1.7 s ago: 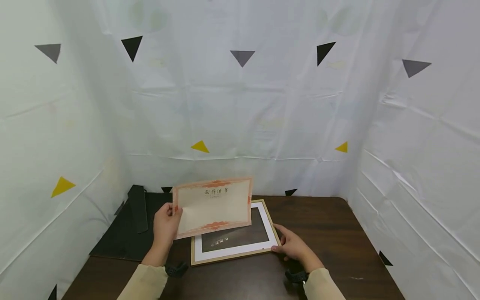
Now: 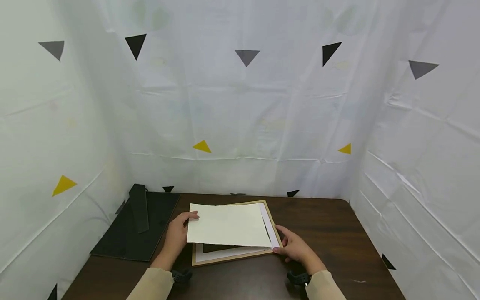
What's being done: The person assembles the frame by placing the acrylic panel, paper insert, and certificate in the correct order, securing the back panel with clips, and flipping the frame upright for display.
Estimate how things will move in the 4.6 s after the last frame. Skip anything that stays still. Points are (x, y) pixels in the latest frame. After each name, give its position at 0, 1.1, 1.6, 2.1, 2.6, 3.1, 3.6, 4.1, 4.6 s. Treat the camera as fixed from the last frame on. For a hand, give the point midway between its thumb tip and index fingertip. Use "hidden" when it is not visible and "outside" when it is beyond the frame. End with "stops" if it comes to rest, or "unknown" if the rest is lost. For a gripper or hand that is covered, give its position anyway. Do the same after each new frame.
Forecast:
cream certificate with orange border: (227, 225) (227, 230) (226, 220) (233, 229) (235, 232) (235, 228) (237, 222) stops
wooden picture frame: (234, 232) (234, 232) (234, 232) (235, 232) (235, 232) (235, 228) (237, 223) stops
left hand: (200, 216) (195, 225) (195, 222) (201, 223) (202, 227) (206, 234) (208, 225) (206, 226) (143, 218)

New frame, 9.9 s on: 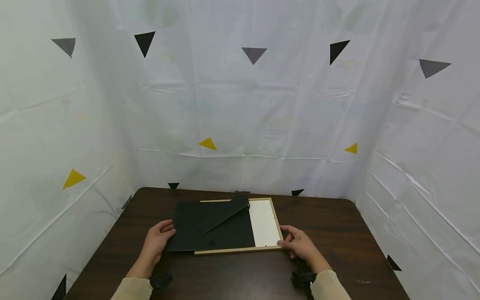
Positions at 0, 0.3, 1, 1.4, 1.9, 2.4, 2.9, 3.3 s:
black back panel with stand: (213, 226) (220, 225) (223, 225) (224, 224) (232, 225) (238, 225) stops
left hand: (179, 221) (184, 221) (189, 223) (190, 222) (199, 224) (205, 225) stops

